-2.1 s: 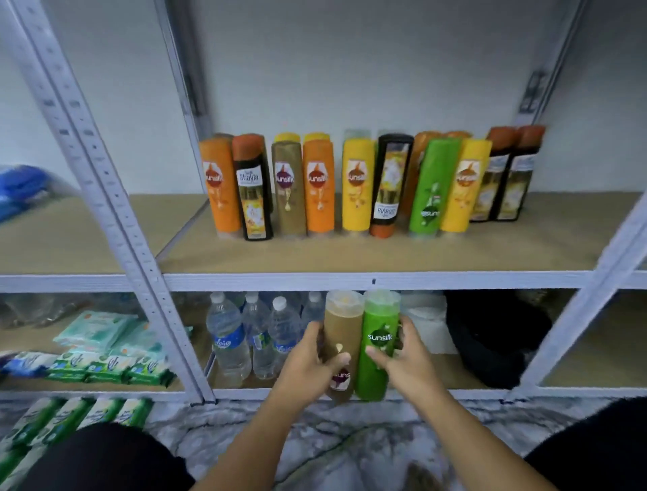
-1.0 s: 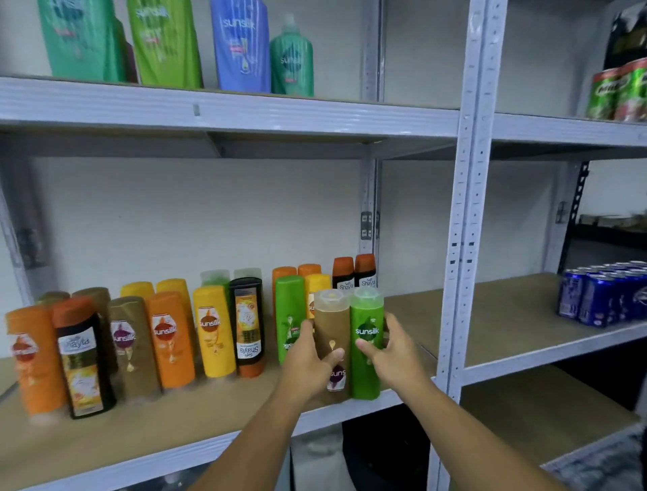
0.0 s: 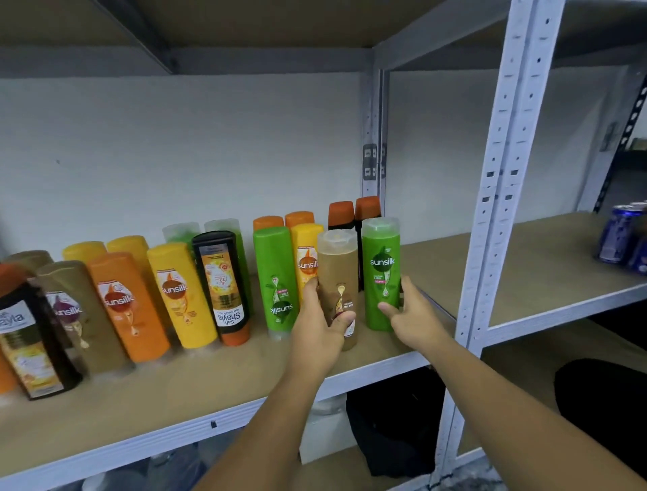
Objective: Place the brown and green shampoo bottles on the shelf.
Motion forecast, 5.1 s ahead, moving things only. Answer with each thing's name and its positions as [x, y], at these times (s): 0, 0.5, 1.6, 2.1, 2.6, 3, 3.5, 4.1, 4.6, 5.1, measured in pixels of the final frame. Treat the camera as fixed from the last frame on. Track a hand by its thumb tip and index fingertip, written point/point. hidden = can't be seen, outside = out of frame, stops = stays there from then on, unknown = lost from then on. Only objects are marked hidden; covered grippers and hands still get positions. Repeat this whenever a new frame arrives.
small brown Sunsilk bottle: [339, 286] [356, 270] [334, 297] [342, 345] [365, 314] [346, 296] [353, 284] [351, 271] [354, 264] [354, 264]
small green Sunsilk bottle: [381, 273] [382, 260] [383, 251] stops
left hand: [351, 314]/[324, 278] [368, 300]/[348, 272] [350, 332]/[332, 305] [307, 334]/[287, 322] [330, 344]/[322, 354] [323, 364]/[320, 348] [321, 362]/[318, 338] [319, 357]/[319, 335] [318, 357]/[315, 335] [251, 386]/[251, 365]
right hand: [378, 305]/[383, 277] [382, 293]/[386, 267] [343, 358]/[346, 331] [387, 350]/[396, 324] [353, 319]/[368, 294] [338, 308]/[344, 275] [349, 330]/[355, 305] [355, 316]/[363, 301] [355, 319]/[366, 307] [280, 380]/[297, 358]

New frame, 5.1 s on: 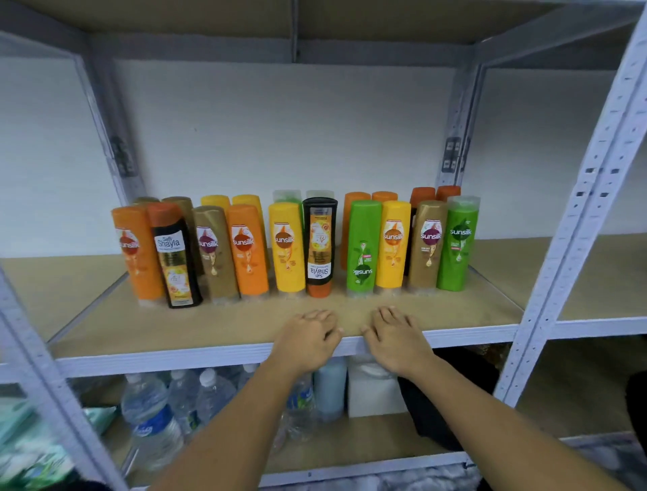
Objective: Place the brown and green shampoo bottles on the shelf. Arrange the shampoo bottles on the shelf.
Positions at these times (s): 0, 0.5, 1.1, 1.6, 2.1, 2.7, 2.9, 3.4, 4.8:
left hand: [338, 327]/[335, 313] [287, 324]/[282, 310] [285, 323]/[279, 313] [260, 243]/[261, 247] outside outside outside outside outside
right hand: [365, 324]/[373, 315] [320, 324]/[324, 310] [318, 325]/[326, 313] [318, 240]/[320, 250] outside outside outside outside outside

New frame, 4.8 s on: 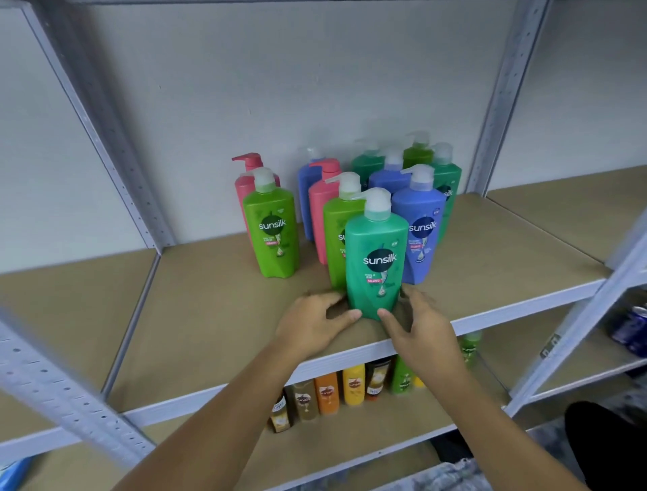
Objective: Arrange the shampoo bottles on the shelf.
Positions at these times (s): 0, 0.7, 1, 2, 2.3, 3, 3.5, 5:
lime green Sunsilk pump bottle: [272, 230] [272, 230] [259, 230] [284, 288] [334, 314] [437, 270] [418, 263] [418, 263]
left hand: [362, 309]/[351, 296] [257, 311]/[248, 291] [255, 296]/[241, 280] [254, 306]/[248, 304] [286, 306]/[271, 318] [281, 299]/[271, 309] [280, 300]/[275, 303] [250, 280]/[242, 267]
right hand: [383, 314]/[395, 292] [272, 311]/[288, 288] [253, 280]/[291, 243] [282, 326]/[312, 290] [322, 346]/[352, 301] [413, 303]/[436, 278] [411, 335]/[426, 333] [293, 160]/[295, 144]

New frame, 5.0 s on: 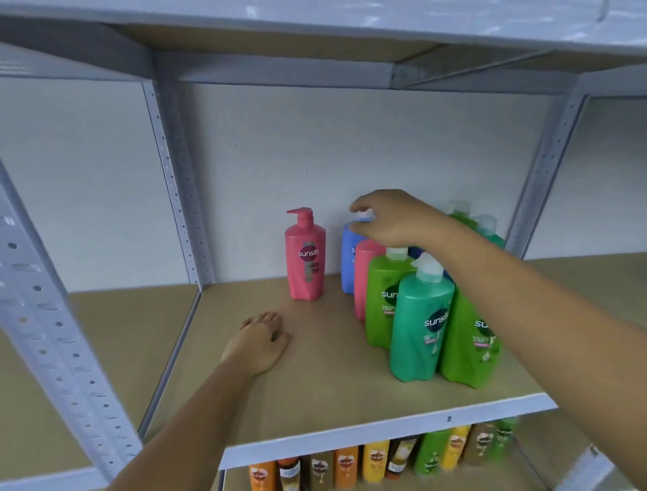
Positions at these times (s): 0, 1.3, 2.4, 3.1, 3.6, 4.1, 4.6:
pink Sunsilk pump bottle: [364, 275] [312, 279] stops
left hand: [288, 330]/[279, 315] [285, 330]/[278, 318] [286, 335]/[278, 330] [299, 360]/[289, 343] [315, 362]/[308, 345] [334, 360]/[322, 351] [345, 351]/[334, 353]
right hand: [353, 224]/[353, 208] [303, 235]/[299, 224] [320, 354]/[327, 328] [322, 362]/[327, 338] [340, 355]/[336, 336] [366, 229]/[362, 224] [369, 216]/[367, 196]

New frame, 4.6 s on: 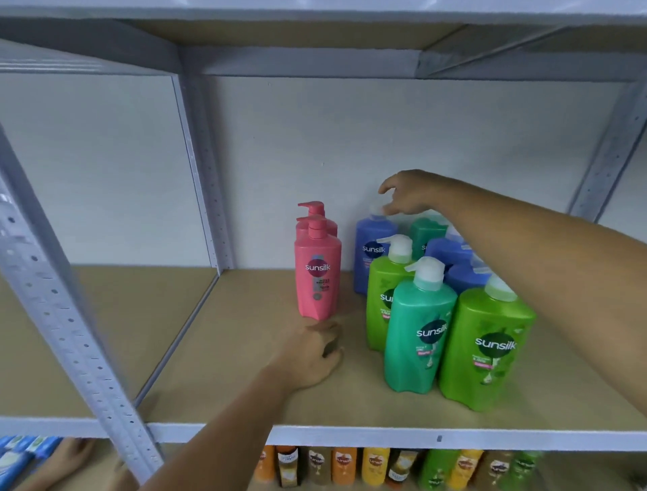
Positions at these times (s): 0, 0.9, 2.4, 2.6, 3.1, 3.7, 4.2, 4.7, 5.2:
blue Sunsilk pump bottle: [446, 251] [446, 251] [384, 252] [372, 264] [370, 264] [371, 246] stops
left hand: [340, 349]/[329, 350] [350, 346]/[346, 330] [349, 347]/[346, 336] [349, 347]/[346, 336] [349, 347]/[345, 338] [365, 359]/[362, 344] [381, 371]/[386, 347] [424, 396]/[394, 375] [436, 388]/[409, 365]
right hand: [379, 213]/[381, 193] [396, 214]/[392, 199] [389, 243]/[389, 222] [378, 240]/[380, 221] [379, 234]/[382, 221] [495, 254]/[479, 246] [506, 355]/[520, 297] [494, 400]/[490, 353] [502, 393]/[497, 351]

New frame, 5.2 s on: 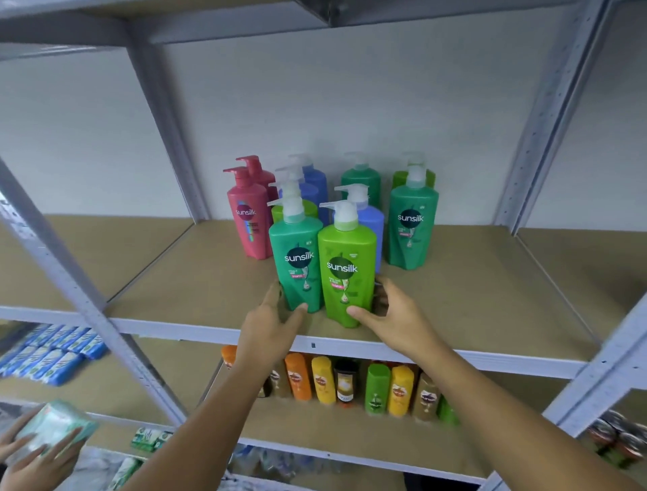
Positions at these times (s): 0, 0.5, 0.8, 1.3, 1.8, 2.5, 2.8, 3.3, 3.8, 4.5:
teal Sunsilk pump bottle: [411, 224] [411, 224] [411, 224] [415, 222] [395, 219] [373, 200] stops
left hand: [302, 304]/[290, 287] [379, 343]/[381, 333] [417, 331]/[417, 313] [431, 305]/[415, 289] [431, 302]/[414, 291] [426, 304]/[412, 287] [427, 305]/[413, 295] [424, 306]/[413, 303] [387, 343]/[393, 325] [303, 305]/[275, 276]
right hand: [349, 308]/[362, 278] [401, 313]/[401, 300] [432, 308]/[429, 289] [426, 257]/[431, 237] [386, 241]/[401, 219] [368, 241]/[377, 224] [418, 276]/[412, 267] [442, 298]/[436, 280] [411, 312]/[400, 293] [340, 315]/[356, 278]

